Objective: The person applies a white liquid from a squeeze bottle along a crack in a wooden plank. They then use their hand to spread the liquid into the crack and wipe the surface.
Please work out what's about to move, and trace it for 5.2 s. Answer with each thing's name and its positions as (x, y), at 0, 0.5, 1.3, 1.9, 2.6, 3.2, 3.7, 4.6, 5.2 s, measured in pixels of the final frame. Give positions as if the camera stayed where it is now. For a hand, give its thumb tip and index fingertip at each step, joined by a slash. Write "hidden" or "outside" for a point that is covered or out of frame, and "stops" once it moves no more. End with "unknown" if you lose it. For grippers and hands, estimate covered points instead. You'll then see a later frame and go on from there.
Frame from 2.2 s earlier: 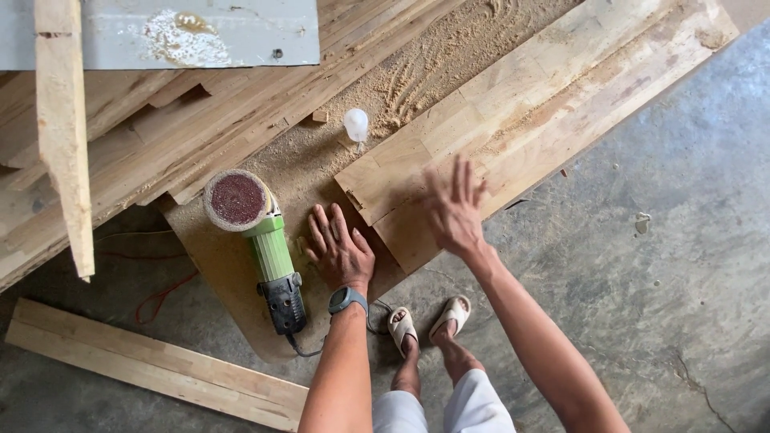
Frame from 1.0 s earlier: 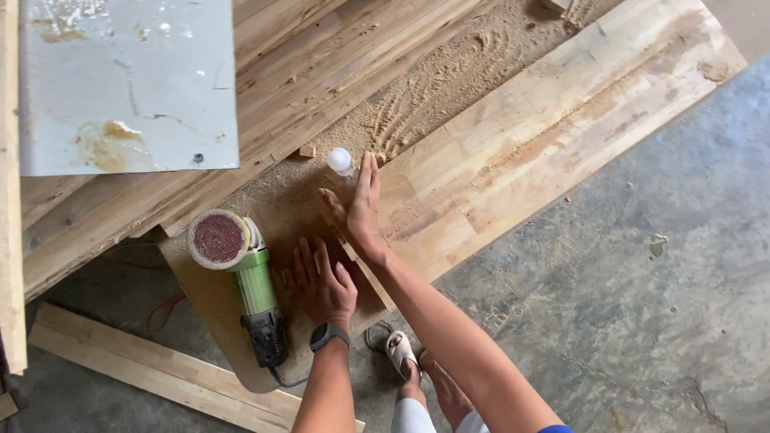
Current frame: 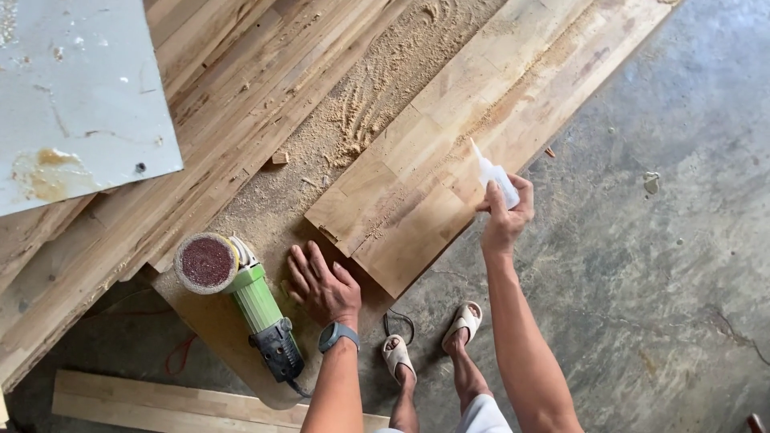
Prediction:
white plastic squeeze bottle: (497, 182) (486, 188) (480, 190) (473, 196) (466, 206) (477, 193) (490, 179) (508, 164) (464, 210)
right hand: (494, 180)/(505, 176) (477, 181)/(491, 184) (472, 181)/(485, 187) (466, 189)/(480, 194) (457, 198)/(472, 202) (471, 186)/(483, 191) (483, 169)/(494, 179) (510, 157)/(515, 164) (456, 204)/(469, 206)

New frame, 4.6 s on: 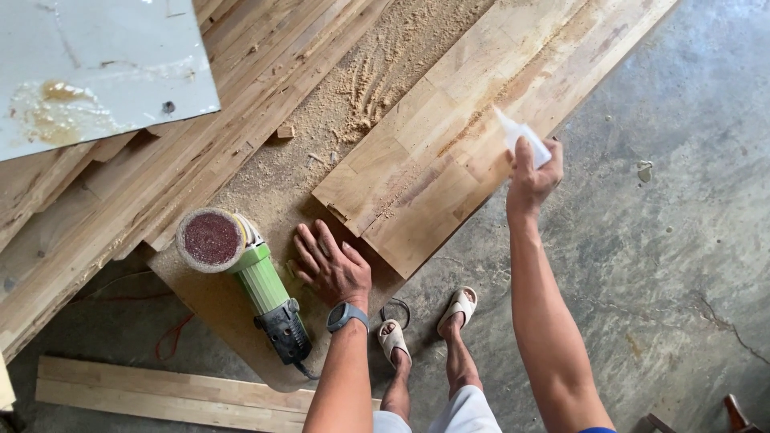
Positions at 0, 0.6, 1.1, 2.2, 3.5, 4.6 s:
white plastic squeeze bottle: (526, 142) (479, 188) (467, 197) (445, 218) (439, 220) (462, 184)
left hand: (343, 244)/(318, 222) (343, 245)/(318, 222) (343, 244)/(317, 223) (343, 245)/(318, 223) (344, 242)/(318, 219) (359, 120)/(376, 123)
right hand: (526, 135)/(530, 143) (469, 184)/(482, 186) (453, 191)/(470, 192) (435, 214)/(451, 213) (429, 229)/(452, 214) (439, 185)/(469, 171)

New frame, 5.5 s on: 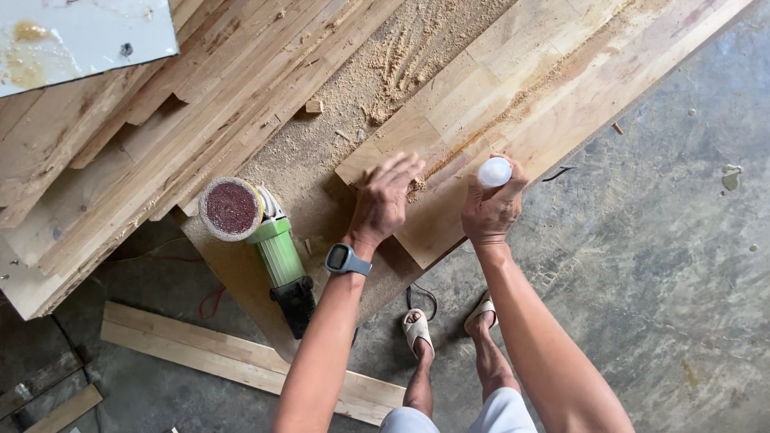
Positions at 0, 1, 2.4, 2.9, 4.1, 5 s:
left hand: (405, 178)/(423, 166) (426, 219)/(425, 184) (416, 222)/(396, 187) (445, 218)/(433, 178) (434, 219)/(403, 190) (412, 229)/(378, 194)

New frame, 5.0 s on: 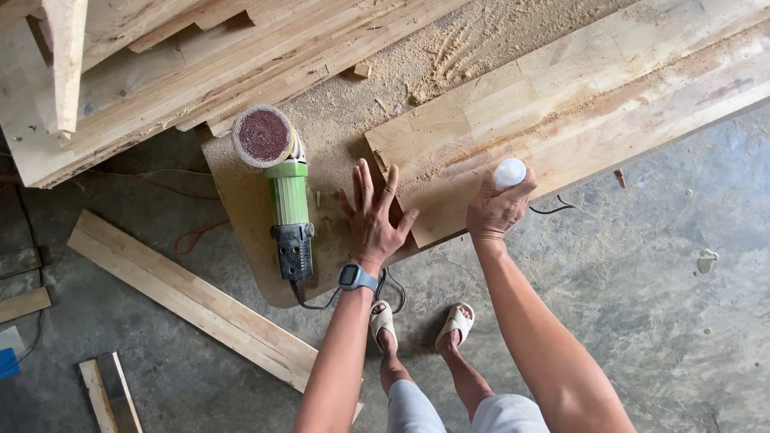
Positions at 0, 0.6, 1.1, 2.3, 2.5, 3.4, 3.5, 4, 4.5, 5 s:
white plastic squeeze bottle: (509, 174) (510, 173) (511, 173) (511, 173) (510, 173) (470, 216) (460, 220) (450, 219) (451, 216) (437, 221)
left hand: (419, 209)/(398, 167) (414, 213)/(415, 190) (410, 206)/(404, 177) (410, 200)/(399, 163) (417, 215)/(408, 175) (369, 214)/(344, 187) stops
right hand: (488, 172)/(522, 165) (487, 172)/(523, 165) (487, 172)/(523, 164) (487, 172)/(523, 164) (487, 171)/(524, 165) (460, 220)/(481, 212) (453, 222)/(473, 216) (438, 215)/(458, 214) (440, 211)/(459, 211) (427, 220)/(445, 217)

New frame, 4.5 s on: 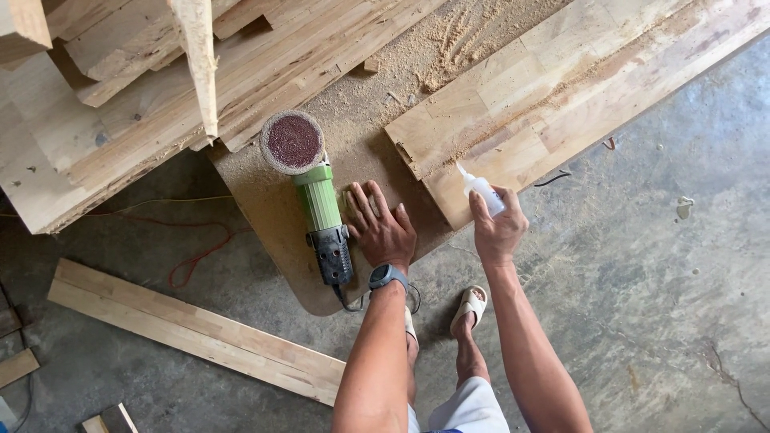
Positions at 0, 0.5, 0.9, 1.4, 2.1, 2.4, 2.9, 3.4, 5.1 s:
white plastic squeeze bottle: (482, 194) (469, 201) (458, 209) (462, 205) (486, 192) (491, 186) (506, 177) (599, 159) outside
left hand: (401, 207)/(371, 183) (401, 205)/(370, 184) (401, 206)/(370, 183) (401, 206)/(370, 184) (400, 204)/(371, 183) (400, 206)/(371, 183) (400, 205)/(370, 182) (400, 203)/(375, 179) (514, 286)/(492, 301)
right hand: (472, 191)/(489, 188) (459, 202)/(475, 196) (449, 208)/(465, 201) (452, 205)/(468, 198) (474, 189)/(490, 186) (479, 185)/(494, 182) (493, 174)/(508, 174) (557, 170)/(583, 166) outside

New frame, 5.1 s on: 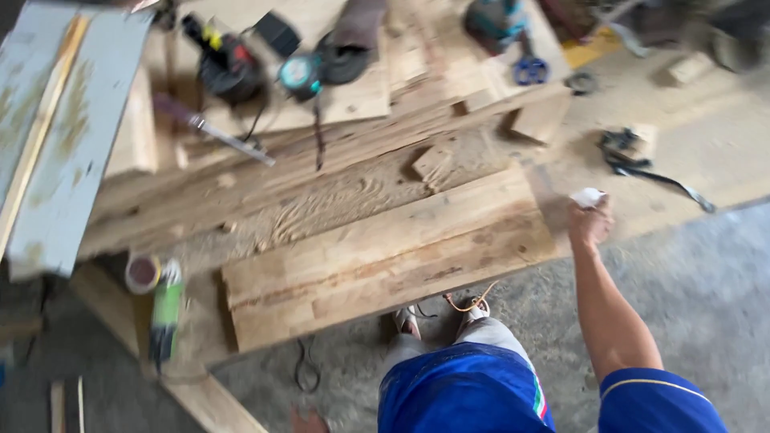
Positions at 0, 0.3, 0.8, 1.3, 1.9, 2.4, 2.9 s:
wide cracked wooden plank: (391, 254) (391, 254) (402, 254) (377, 219) (369, 191) (377, 249) (376, 257)
left hand: (308, 399)/(290, 405) (304, 404)/(290, 406) (247, 334)/(244, 332) (159, 273)/(167, 275) (166, 231)/(175, 229) (214, 266)/(210, 277) (167, 331)/(174, 310)
right hand: (573, 199)/(594, 198) (576, 201)/(625, 204) (551, 237)/(559, 243) (583, 141)/(570, 156) (540, 123)/(532, 126) (530, 163)/(524, 175) (585, 211)/(549, 208)

